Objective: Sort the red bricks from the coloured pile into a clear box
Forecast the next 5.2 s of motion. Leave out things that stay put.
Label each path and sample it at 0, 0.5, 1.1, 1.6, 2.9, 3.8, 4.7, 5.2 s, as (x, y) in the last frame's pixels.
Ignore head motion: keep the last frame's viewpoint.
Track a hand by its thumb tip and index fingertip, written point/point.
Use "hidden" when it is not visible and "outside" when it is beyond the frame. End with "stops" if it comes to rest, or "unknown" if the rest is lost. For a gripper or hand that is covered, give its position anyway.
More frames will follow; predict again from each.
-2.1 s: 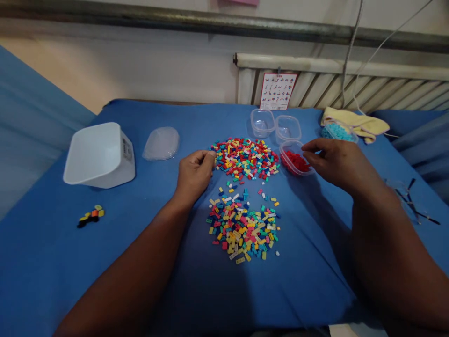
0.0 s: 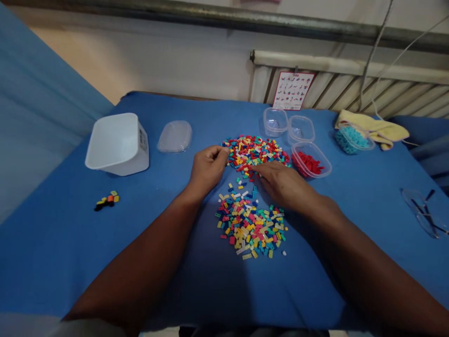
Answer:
left hand: (228, 149)/(228, 161) (228, 149)/(228, 161) (228, 150)/(227, 162) (229, 150)/(228, 163) (231, 151)/(229, 163) (243, 172)/(249, 173) (235, 175)/(247, 178) (237, 177)/(248, 181)
right hand: (262, 178)/(249, 169) (271, 180)/(264, 178) (255, 183)/(251, 182) (256, 185)/(255, 186) (261, 191)/(259, 197) (311, 160)/(306, 157) (337, 168)/(335, 165) (336, 168)/(334, 166)

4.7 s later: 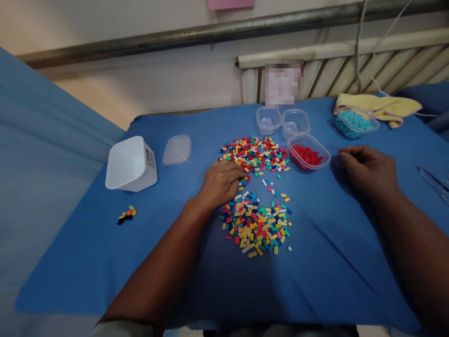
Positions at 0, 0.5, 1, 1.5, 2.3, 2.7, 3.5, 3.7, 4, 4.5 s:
pile of small mixed-colour bricks: (255, 154) (255, 154) (255, 154) (255, 154) (255, 154) (249, 153) stops
left hand: (235, 177)/(247, 179) (236, 180)/(247, 182) (251, 182)/(252, 182) (247, 185)/(248, 185) (276, 146)/(279, 143) (282, 166)/(280, 151) (264, 159)/(262, 147) (250, 158)/(248, 145) (261, 147)/(253, 136) (279, 169)/(272, 151)
right hand: (339, 156)/(338, 152) (338, 156)/(336, 154) (337, 157)/(335, 154) (333, 156)/(329, 156) (330, 154)/(327, 148) (350, 144)/(343, 153) (340, 150)/(336, 152) (340, 149)/(335, 152) stops

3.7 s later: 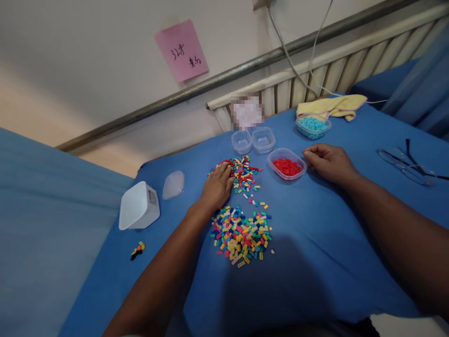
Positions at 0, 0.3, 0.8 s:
left hand: (233, 178)/(231, 167) (241, 167)/(235, 158) (257, 182)/(251, 168)

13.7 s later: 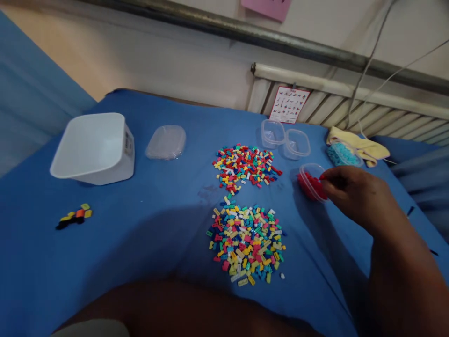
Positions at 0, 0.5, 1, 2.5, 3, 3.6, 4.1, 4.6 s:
small red brick: hidden hidden hidden hidden hidden (256, 198) (261, 189) (309, 168)
right hand: (322, 184)/(320, 180) (354, 174)/(354, 169) (345, 179)/(343, 181) (341, 177)/(336, 177) stops

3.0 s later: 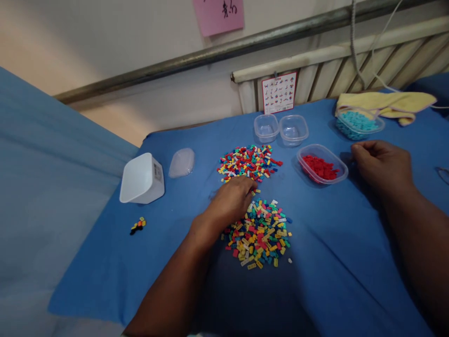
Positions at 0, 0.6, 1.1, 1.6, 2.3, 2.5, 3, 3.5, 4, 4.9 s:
small red brick: hidden (255, 192) (255, 184) (300, 152) hidden hidden hidden hidden hidden hidden
left hand: (250, 193)/(256, 192) (253, 193)/(259, 195) (253, 187)/(257, 183) (293, 157)/(300, 153) (246, 179)/(253, 173) (248, 186)/(256, 183) (248, 192)/(258, 191) (244, 186)/(255, 185) (254, 184)/(258, 173) (253, 185)/(258, 182)

